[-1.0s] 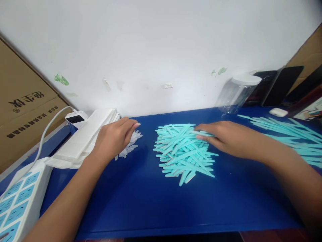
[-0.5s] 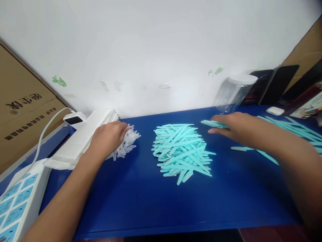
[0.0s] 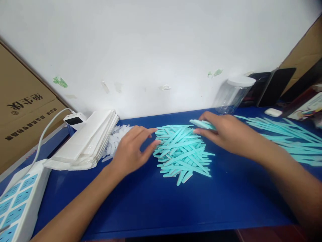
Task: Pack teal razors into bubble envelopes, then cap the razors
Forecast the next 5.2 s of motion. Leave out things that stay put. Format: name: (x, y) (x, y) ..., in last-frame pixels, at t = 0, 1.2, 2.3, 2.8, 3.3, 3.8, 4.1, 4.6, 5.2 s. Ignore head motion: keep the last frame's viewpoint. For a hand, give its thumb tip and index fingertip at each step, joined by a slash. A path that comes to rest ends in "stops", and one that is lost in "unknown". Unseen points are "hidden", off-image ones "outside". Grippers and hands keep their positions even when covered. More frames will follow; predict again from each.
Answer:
teal razor: hidden hidden hidden (182, 164) (179, 163) (180, 167) (182, 166) (186, 163) (201, 139)
bunch of teal razors: hidden (180, 150) (176, 140) (172, 137) (175, 141) (173, 141) (172, 142) (169, 142) (157, 136)
left hand: (157, 142)/(157, 131) (169, 146)/(162, 155) (153, 130)/(150, 146) (143, 134)/(147, 149) (159, 143)/(157, 153) (154, 138)/(154, 150) (155, 140)/(155, 149) (150, 136)/(151, 145) (133, 127)/(137, 137)

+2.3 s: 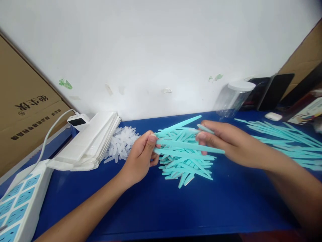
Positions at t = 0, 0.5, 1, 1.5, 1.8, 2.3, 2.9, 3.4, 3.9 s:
teal razor: hidden (185, 166) (182, 165) (182, 169) (185, 168) (189, 165) (203, 141) (197, 150) (201, 146)
bunch of teal razors: (179, 142) (175, 139) (178, 143) (176, 143) (175, 144) (171, 144) (159, 138) (159, 141) (161, 142)
left hand: (156, 132)/(153, 147) (148, 136)/(150, 151) (162, 145)/(160, 155) (157, 140)/(157, 151) (158, 142)/(158, 151) (154, 138)/(154, 146) (138, 129)/(140, 139) (137, 130)/(140, 139) (141, 132)/(142, 141)

